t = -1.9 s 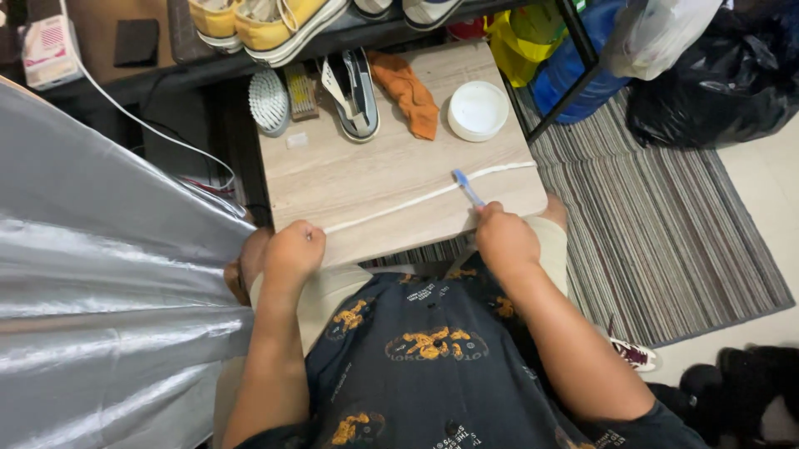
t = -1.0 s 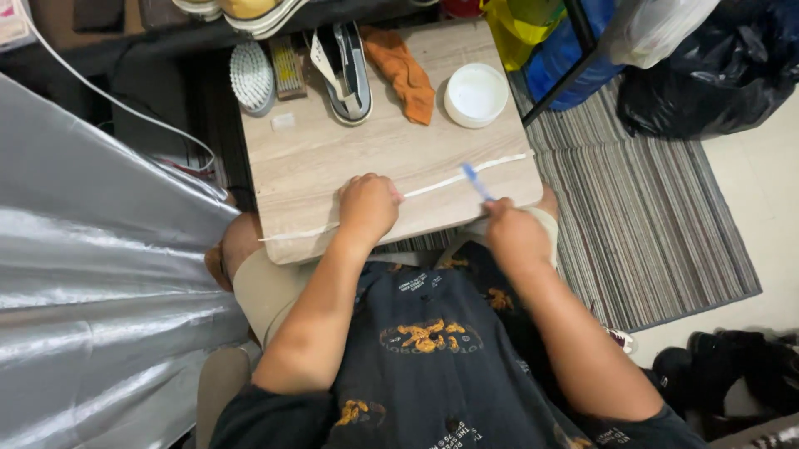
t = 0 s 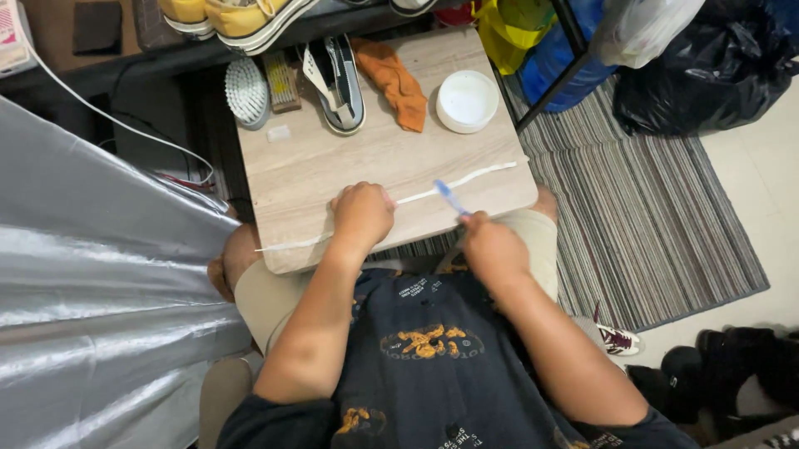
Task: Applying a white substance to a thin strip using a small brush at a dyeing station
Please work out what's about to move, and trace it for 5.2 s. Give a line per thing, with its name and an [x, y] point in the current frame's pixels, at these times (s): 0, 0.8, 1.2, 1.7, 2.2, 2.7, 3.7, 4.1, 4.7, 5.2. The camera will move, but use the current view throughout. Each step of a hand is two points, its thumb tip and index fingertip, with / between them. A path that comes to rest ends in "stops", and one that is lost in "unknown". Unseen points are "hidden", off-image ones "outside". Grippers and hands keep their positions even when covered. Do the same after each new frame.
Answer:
blue toothbrush: [453, 202] [502, 179] [480, 193] [464, 198] [445, 205] [445, 202] [502, 177] [472, 190] [530, 109] [483, 78]
white shoelace: [397, 203] [395, 202] [394, 203] [392, 202] [393, 202] [392, 199] [391, 201] [389, 202] [413, 196] [413, 196]
left hand: [390, 206]/[381, 205] [385, 204]/[379, 204] [383, 204]/[376, 205] [382, 204]/[373, 203] [383, 206]/[373, 203] [382, 204]/[376, 202] [380, 203]/[375, 204] [380, 204]/[376, 208] [406, 171]/[390, 144] [483, 136]/[455, 56]
right hand: [469, 224]/[480, 232] [511, 194]/[524, 206] [497, 212]/[507, 222] [481, 218]/[491, 227] [457, 220]/[472, 231] [467, 221]/[475, 229] [513, 192]/[526, 203] [490, 210]/[501, 220] [554, 129]/[563, 114] [511, 74]/[508, 78]

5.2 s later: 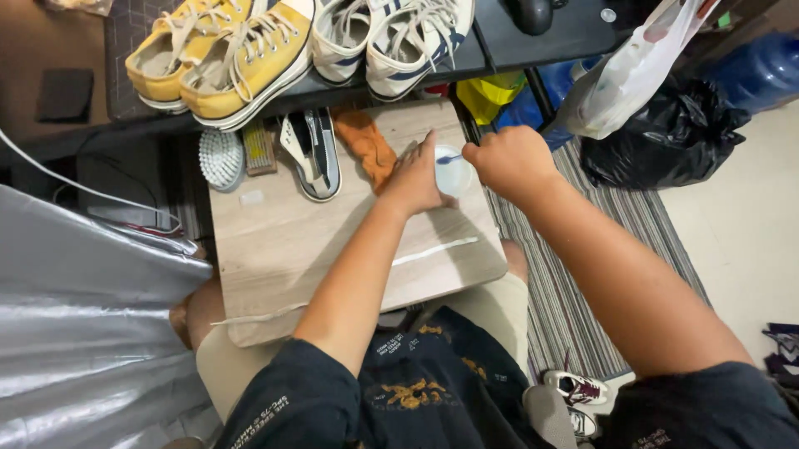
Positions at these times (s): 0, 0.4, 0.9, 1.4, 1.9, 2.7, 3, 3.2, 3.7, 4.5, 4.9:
blue toothbrush: [457, 156] [471, 179] [478, 233] [405, 279] [455, 258] [411, 278] [460, 251] [418, 269] [446, 253] [385, 285] [448, 259]
white shoelace: [395, 262] [395, 262] [395, 262] [358, 270] [358, 271] [358, 272] [357, 274] [358, 272] [359, 273] [359, 279] [361, 280]
left hand: [457, 208]/[431, 131] [454, 206]/[431, 139] [419, 216]/[418, 195] [353, 276]/[347, 276] [350, 277]/[341, 272] [350, 276]/[342, 272] [351, 277]/[342, 272] [349, 277]/[341, 274] [349, 276]/[340, 271] [353, 280]/[334, 268] [354, 284]/[331, 265]
right hand: [483, 155]/[481, 158] [495, 161]/[499, 177] [508, 262]/[511, 264] [421, 302]/[434, 313] [469, 285]/[478, 293] [428, 299]/[440, 309] [475, 273]/[485, 281] [439, 299]/[448, 301] [464, 281]/[474, 288] [408, 312]/[416, 314] [461, 283]/[472, 293]

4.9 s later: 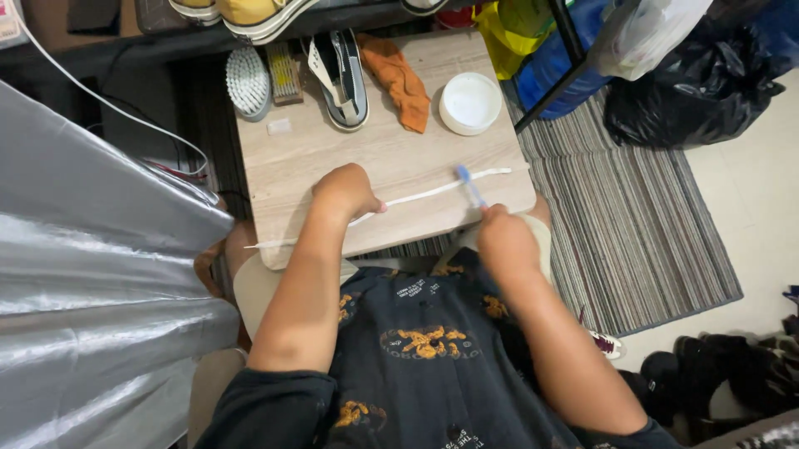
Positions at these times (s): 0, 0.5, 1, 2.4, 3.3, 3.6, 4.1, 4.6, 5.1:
blue toothbrush: [473, 190] [489, 195] [474, 195] [498, 185] [417, 214] [441, 212] [407, 224] [477, 193] [449, 206]
white shoelace: [388, 203] [388, 203] [387, 203] [386, 203] [384, 218] stops
left hand: [381, 207]/[358, 191] [381, 207]/[357, 191] [379, 206]/[355, 192] [375, 207]/[355, 196] [363, 221]/[360, 225] [363, 220]/[358, 224] [365, 220]/[357, 224] [371, 222]/[359, 224] [373, 220]/[361, 223]
right hand: [487, 213]/[497, 224] [499, 218]/[508, 221] [493, 224]/[498, 230] [510, 204]/[522, 220] [441, 250]/[450, 250] [456, 238]/[469, 245] [426, 247]/[443, 258] [491, 211]/[505, 225] [466, 228]/[476, 242]

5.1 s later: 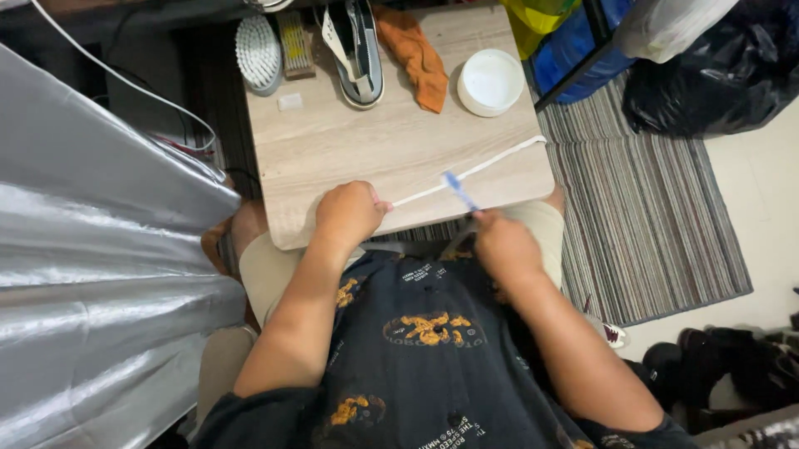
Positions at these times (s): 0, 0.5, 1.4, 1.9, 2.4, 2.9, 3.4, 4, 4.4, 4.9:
blue toothbrush: [463, 195] [439, 208] [472, 186] [481, 191] [491, 186] [475, 183] [450, 199] [461, 195] [411, 217] [500, 171]
right hand: [479, 217]/[489, 231] [457, 232]/[470, 244] [490, 216]/[500, 223] [500, 218]/[508, 227] [505, 206]/[517, 219] [490, 207]/[502, 216] [468, 219]/[481, 233] [477, 216]/[489, 233] [432, 239]/[445, 248] [509, 193]/[521, 207]

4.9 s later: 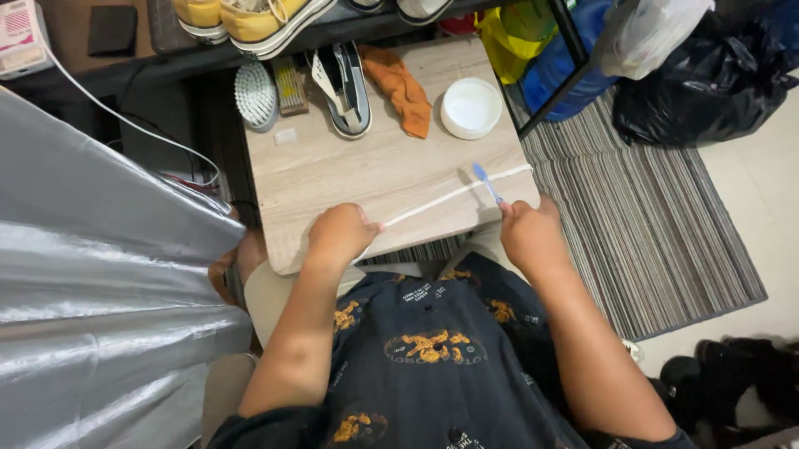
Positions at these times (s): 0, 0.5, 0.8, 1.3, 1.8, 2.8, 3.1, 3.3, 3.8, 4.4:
blue toothbrush: [489, 187] [523, 120] [500, 88] [502, 103] [518, 96] [452, 216] [414, 222] [429, 222] [438, 223] [444, 227]
white shoelace: [386, 224] [415, 204] [415, 204] [415, 204] [415, 204] [377, 226] stops
left hand: [379, 227]/[364, 229] [424, 182]/[404, 151] [489, 138]/[465, 56] [489, 138]/[462, 66] [485, 131]/[461, 51] [371, 230]/[362, 231] stops
right hand: [499, 207]/[513, 220] [556, 138]/[557, 126] [521, 72]/[536, 83] [532, 83]/[535, 96] [549, 104]/[556, 122] [473, 237]/[481, 246] [442, 246]/[449, 252] [448, 243]/[461, 255] [455, 245]/[468, 257] [461, 246]/[473, 262]

